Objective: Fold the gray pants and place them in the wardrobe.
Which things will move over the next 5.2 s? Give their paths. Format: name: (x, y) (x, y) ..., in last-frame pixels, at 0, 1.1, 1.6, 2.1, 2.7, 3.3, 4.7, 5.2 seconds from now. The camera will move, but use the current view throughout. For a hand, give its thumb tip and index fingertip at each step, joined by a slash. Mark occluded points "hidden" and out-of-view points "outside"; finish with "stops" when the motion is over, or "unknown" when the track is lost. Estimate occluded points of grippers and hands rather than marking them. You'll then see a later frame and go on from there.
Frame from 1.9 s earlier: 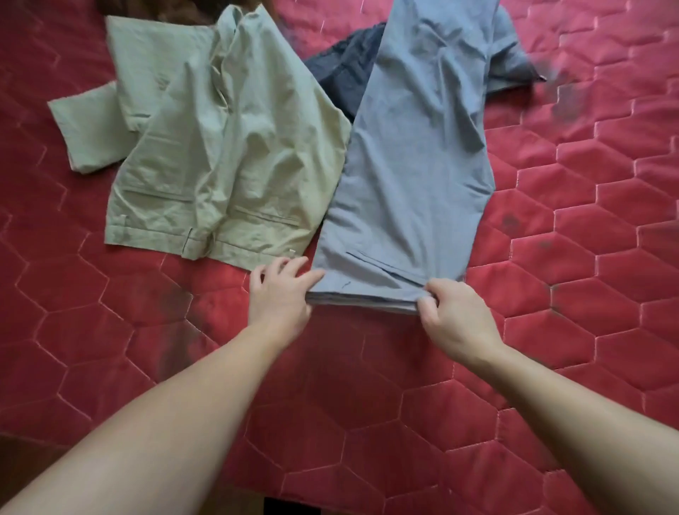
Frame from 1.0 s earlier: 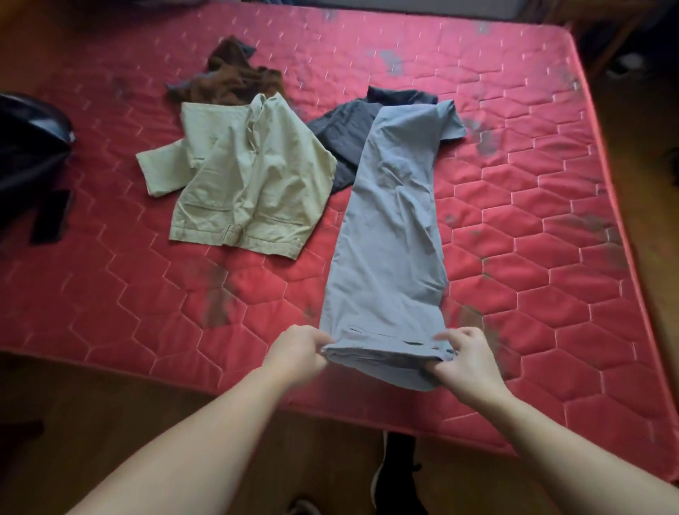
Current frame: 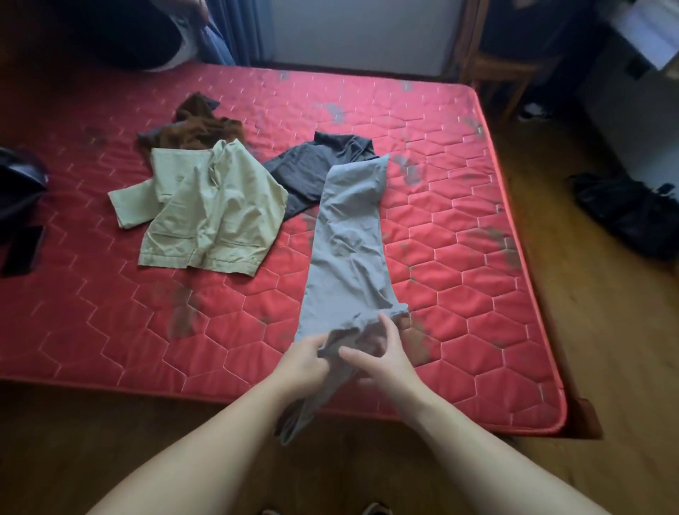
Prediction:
gray pants: (348, 287) (364, 370) (385, 358) (381, 331) (381, 286) (377, 267) (374, 286) (375, 300)
left hand: (347, 353)/(356, 349) (308, 329)/(291, 311) (353, 372)/(355, 395) (345, 335)/(341, 335) (341, 290)/(337, 289) (343, 254)/(344, 244) (337, 375)/(348, 343) (334, 358)/(325, 358)
right hand: (338, 352)/(371, 310) (396, 401)/(386, 396) (426, 361)/(411, 369) (421, 337)/(416, 333) (411, 285)/(408, 288) (400, 248)/(398, 241) (391, 384)/(384, 350) (414, 363)/(421, 364)

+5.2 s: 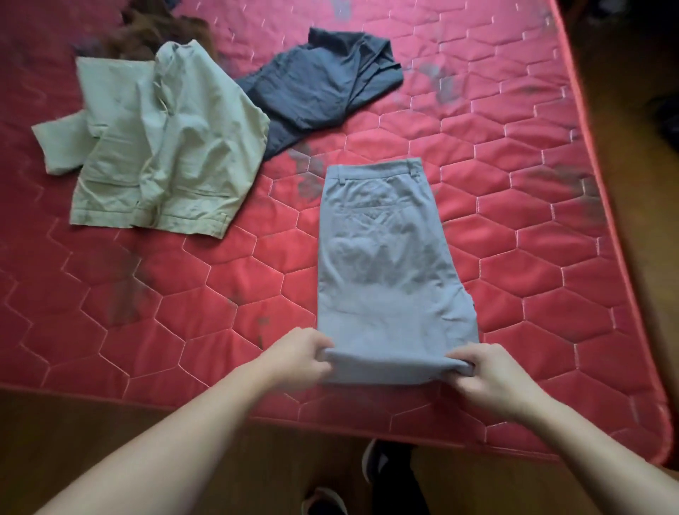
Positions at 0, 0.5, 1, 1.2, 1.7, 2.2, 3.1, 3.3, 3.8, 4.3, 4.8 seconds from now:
gray pants: (390, 276) (381, 289) (381, 271) (380, 255) (381, 238) (381, 238) (382, 245) (381, 243) (375, 266) (378, 291) (257, 240)
left hand: (327, 362)/(312, 364) (332, 294)/(330, 297) (329, 263)/(331, 243) (326, 244)/(327, 225) (331, 204)/(332, 209) (331, 216)/(331, 204) (371, 218)/(352, 190) (354, 220)/(335, 197) (341, 254)/(334, 264) (338, 292)/(344, 295) (199, 262)/(195, 243)
right hand: (450, 374)/(462, 379) (425, 318)/(422, 306) (423, 251)/(420, 241) (422, 231)/(420, 225) (426, 197)/(420, 199) (422, 202)/(423, 211) (388, 212)/(395, 190) (405, 221)/(426, 198) (401, 252)/(422, 256) (407, 278)/(402, 277) (304, 212)/(298, 205)

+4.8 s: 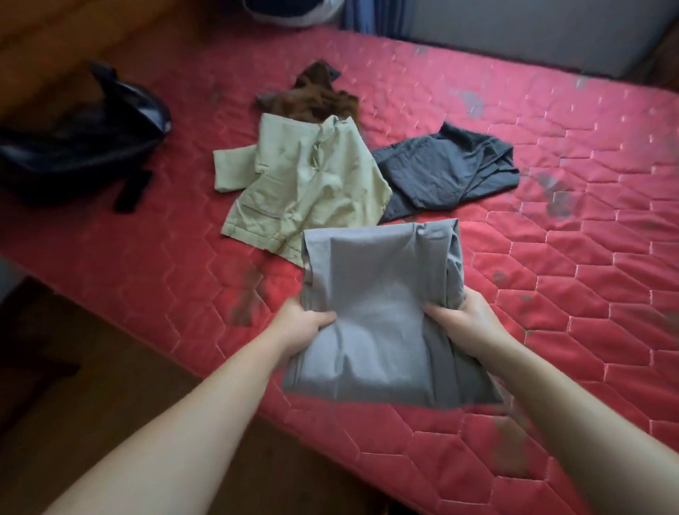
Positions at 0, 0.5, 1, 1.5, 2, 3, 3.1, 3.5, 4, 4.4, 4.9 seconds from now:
gray pants: (382, 315) outside hidden hidden hidden hidden hidden hidden hidden hidden hidden
left hand: (334, 318)/(332, 301) outside unknown
right hand: (425, 305)/(423, 299) outside unknown

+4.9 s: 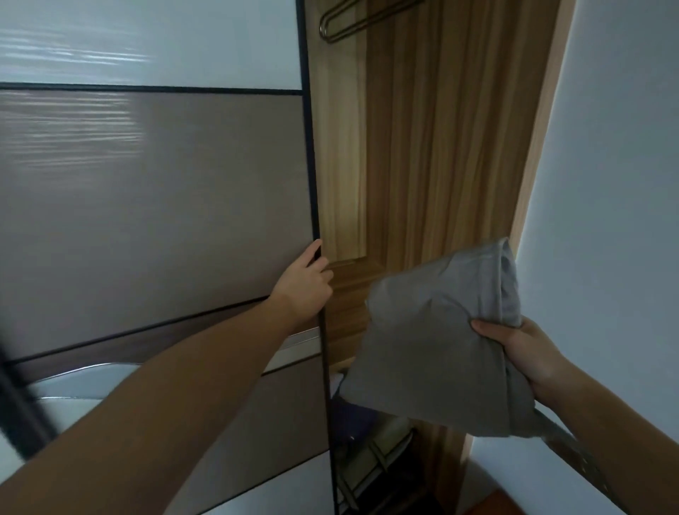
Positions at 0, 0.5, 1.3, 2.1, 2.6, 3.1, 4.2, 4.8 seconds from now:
gray pants: (440, 345) (357, 346) (242, 378) (189, 391) (208, 349) (278, 382) (276, 300) (274, 300)
sliding wardrobe door: (170, 228) (111, 241) (51, 259) outside outside outside hidden hidden
left hand: (318, 289)/(319, 286) (244, 310)/(250, 306) (119, 344)/(130, 335) (69, 365)/(72, 353) (141, 304)/(188, 327) (229, 362)/(243, 353) (249, 301)/(244, 296) (284, 314)/(275, 300)
right hand: (469, 319)/(473, 315) (387, 316)/(392, 307) (283, 339)/(291, 323) (243, 343)/(250, 326) (269, 306)/(274, 285) (327, 345)/(332, 347) (307, 299)/(315, 285) (286, 308)/(293, 297)

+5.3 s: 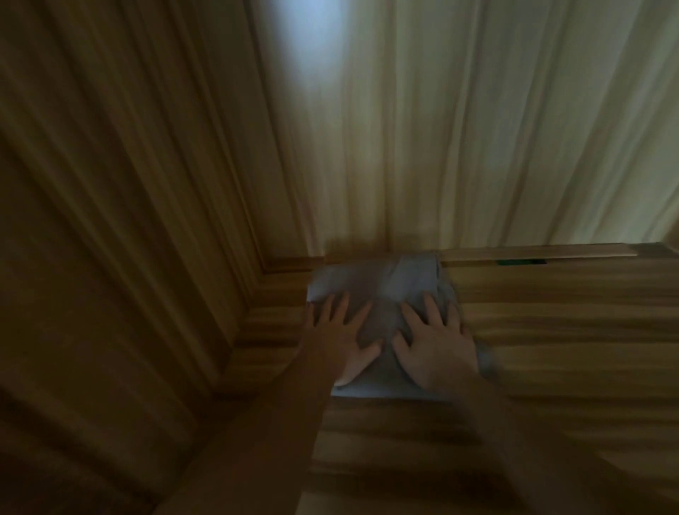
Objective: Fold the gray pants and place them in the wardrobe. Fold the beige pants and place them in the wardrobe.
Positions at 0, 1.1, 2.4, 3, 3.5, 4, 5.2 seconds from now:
gray pants: (384, 324) (340, 317) hidden hidden hidden hidden hidden
left hand: (382, 336)/(370, 294) (432, 350)/(415, 314) unknown
right hand: (393, 326)/(402, 297) (499, 349)/(510, 319) unknown

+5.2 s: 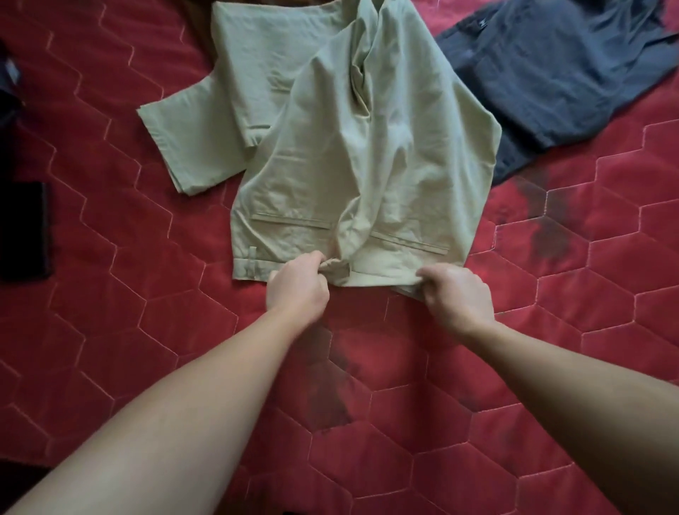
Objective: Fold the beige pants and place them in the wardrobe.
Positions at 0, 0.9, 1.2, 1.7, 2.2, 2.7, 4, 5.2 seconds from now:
beige pants: (355, 154) outside hidden hidden hidden hidden hidden hidden
right hand: (428, 280)/(420, 275) outside unknown

